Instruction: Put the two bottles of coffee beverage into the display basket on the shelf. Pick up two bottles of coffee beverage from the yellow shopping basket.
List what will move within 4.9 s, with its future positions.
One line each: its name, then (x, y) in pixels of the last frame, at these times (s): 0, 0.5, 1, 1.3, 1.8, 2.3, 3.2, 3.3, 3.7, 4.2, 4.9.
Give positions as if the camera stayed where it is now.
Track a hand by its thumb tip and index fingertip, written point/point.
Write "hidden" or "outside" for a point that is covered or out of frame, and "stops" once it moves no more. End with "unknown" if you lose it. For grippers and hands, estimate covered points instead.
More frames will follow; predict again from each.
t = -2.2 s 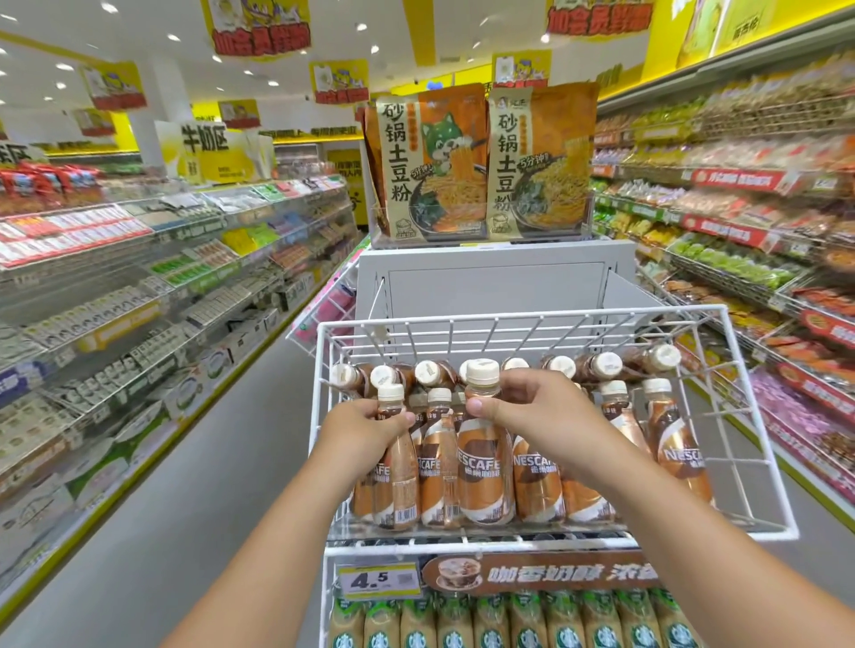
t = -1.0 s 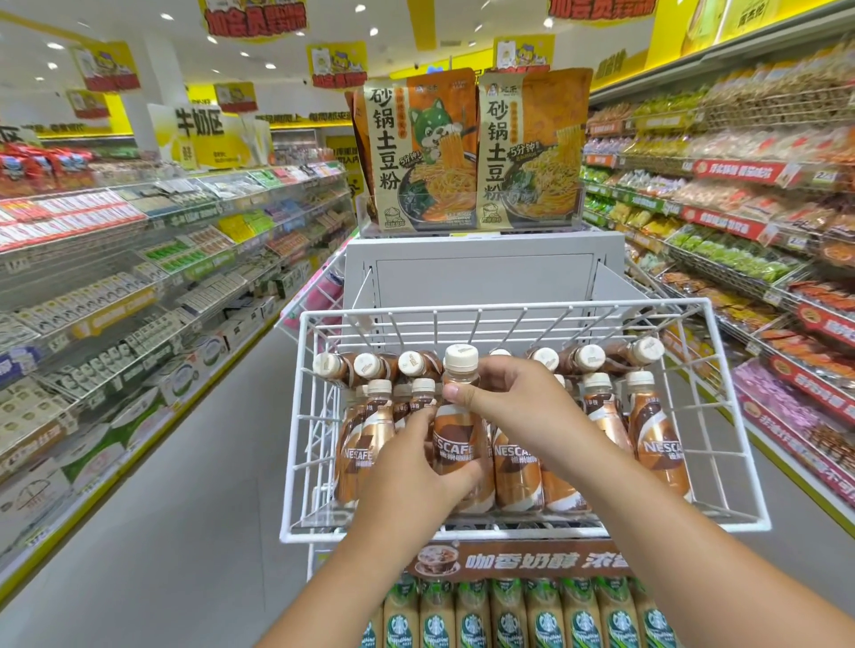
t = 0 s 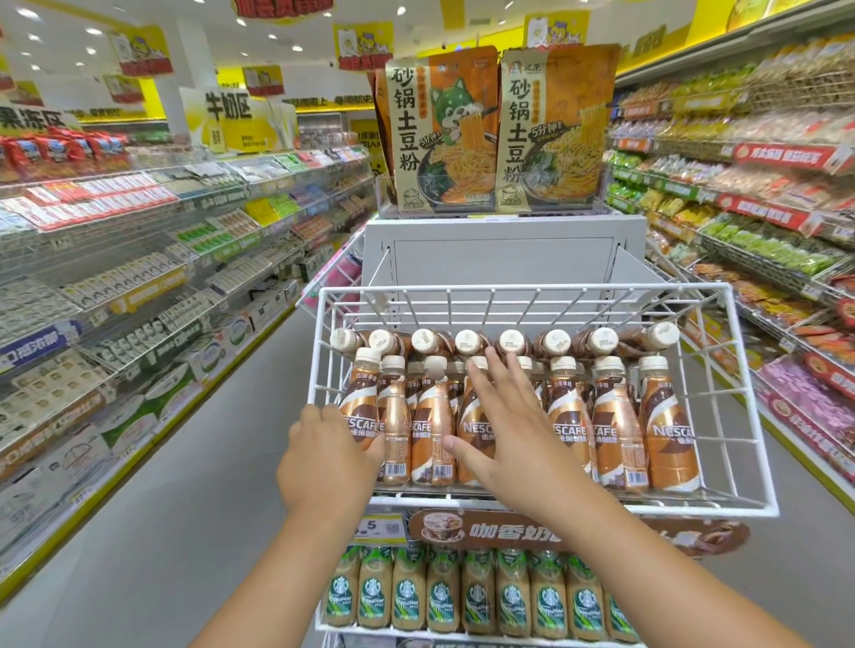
left hand: (385, 426)/(339, 420) (374, 440)/(336, 406) (369, 444)/(342, 422) (370, 449)/(348, 419) (419, 445)/(395, 386) (475, 463)/(441, 394) outside unknown
right hand: (443, 433)/(471, 353) (439, 433)/(465, 357) (434, 431)/(461, 356) (439, 437)/(463, 361) (466, 451)/(482, 372) (514, 473)/(523, 388) outside unknown

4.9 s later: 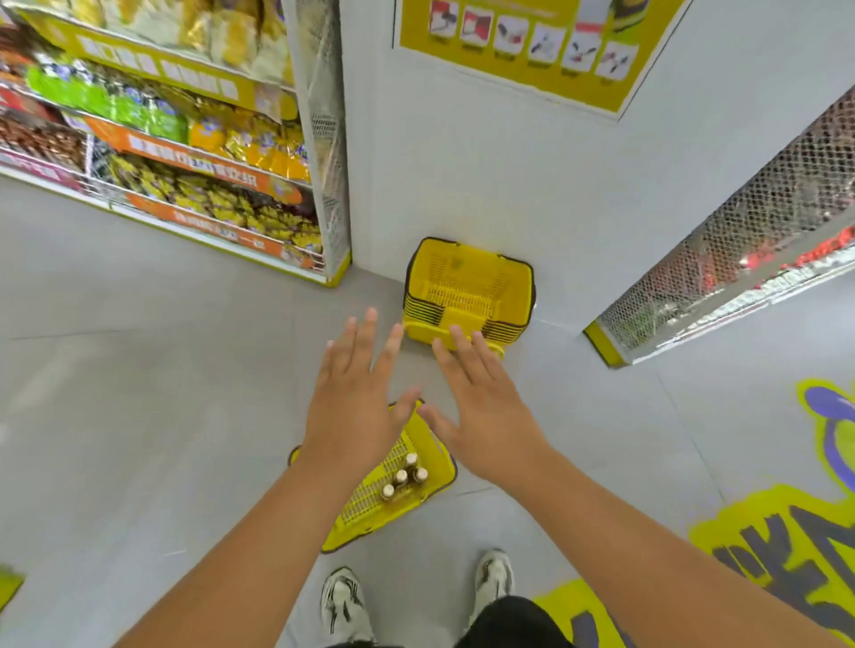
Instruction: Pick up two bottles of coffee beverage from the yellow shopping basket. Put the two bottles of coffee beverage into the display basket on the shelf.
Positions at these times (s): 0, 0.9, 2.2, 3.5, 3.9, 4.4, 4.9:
brown Nescafe coffee bottle: (389, 493) (389, 493) (386, 486) (359, 321) (341, 198) (288, 60) hidden
brown Nescafe coffee bottle: (410, 464) (410, 464) (406, 459) (454, 295) (536, 144) outside hidden
left hand: (415, 386)/(393, 327) (417, 455)/(392, 438) (390, 488)/(390, 482) (355, 303)/(337, 274) (333, 124)/(317, 37) unknown
right hand: (419, 403)/(439, 349) (435, 436)/(429, 408) (411, 459)/(406, 458) (443, 286)/(437, 260) (511, 93)/(504, 54) outside unknown

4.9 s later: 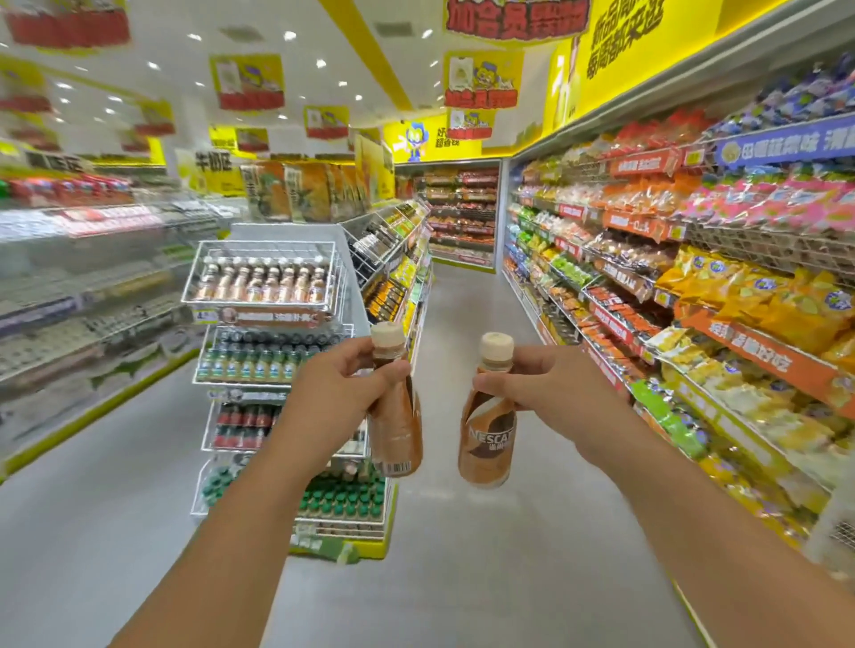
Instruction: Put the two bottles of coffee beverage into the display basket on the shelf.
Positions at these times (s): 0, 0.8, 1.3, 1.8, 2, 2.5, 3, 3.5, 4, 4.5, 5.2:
brown Nescafe coffee bottle: (394, 405) (192, 335) (239, 281) (244, 264) (250, 260) (270, 265) (274, 268) (284, 270) (296, 278) (309, 290) (303, 283)
brown Nescafe coffee bottle: (489, 414) (266, 345) (286, 289) (278, 269) (280, 263) (314, 277) (321, 285) stops
left hand: (394, 362)/(390, 341) (204, 304)/(201, 295) (246, 265)/(243, 259) (251, 249)/(249, 246) (256, 247)/(257, 244) (275, 250)/(276, 248) (280, 253)/(280, 251) (288, 254)/(289, 253) (302, 258)/(299, 262) (313, 267)/(308, 270) (295, 278)/(295, 262)
right hand: (468, 379)/(466, 367) (254, 315)/(256, 312) (276, 269)/(281, 266) (272, 253)/(276, 250) (276, 248)/(279, 246) (306, 262)/(315, 265) (320, 273)/(318, 270) (322, 268)/(322, 269) (306, 271)/(316, 252) (308, 275)/(319, 256) (303, 279)/(317, 263)

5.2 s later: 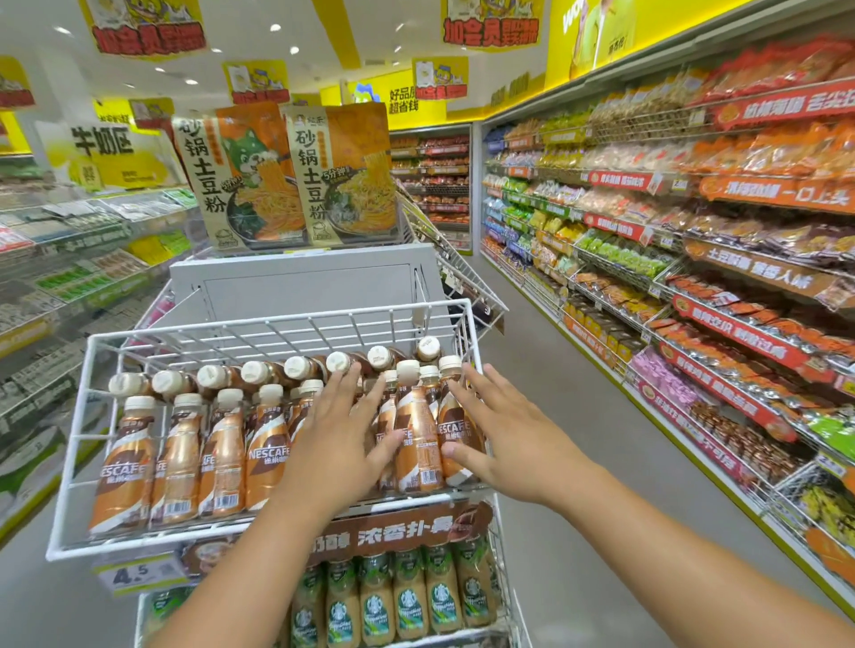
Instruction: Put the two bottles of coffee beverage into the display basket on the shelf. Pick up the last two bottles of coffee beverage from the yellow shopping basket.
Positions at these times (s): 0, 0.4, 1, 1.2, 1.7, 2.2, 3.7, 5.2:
left hand: (400, 428)/(380, 373) (410, 485)/(385, 417) outside outside unknown
right hand: (444, 443)/(452, 375) (461, 490)/(465, 408) outside unknown

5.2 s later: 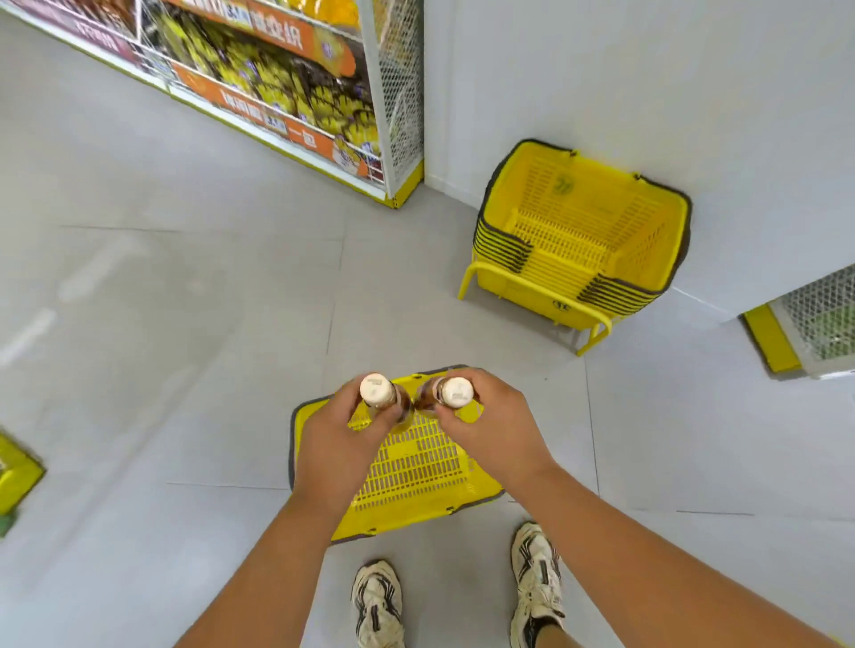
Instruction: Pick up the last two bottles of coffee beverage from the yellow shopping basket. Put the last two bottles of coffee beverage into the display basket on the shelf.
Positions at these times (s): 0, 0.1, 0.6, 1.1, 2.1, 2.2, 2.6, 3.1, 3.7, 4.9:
brown Nescafe coffee bottle: (386, 398) (365, 366) hidden hidden hidden hidden hidden hidden hidden hidden
brown Nescafe coffee bottle: (445, 394) (444, 356) hidden hidden hidden hidden hidden hidden hidden hidden
left hand: (397, 404)/(385, 381) (380, 377)/(363, 347) unknown
right hand: (439, 402)/(445, 382) (437, 372)/(448, 349) unknown

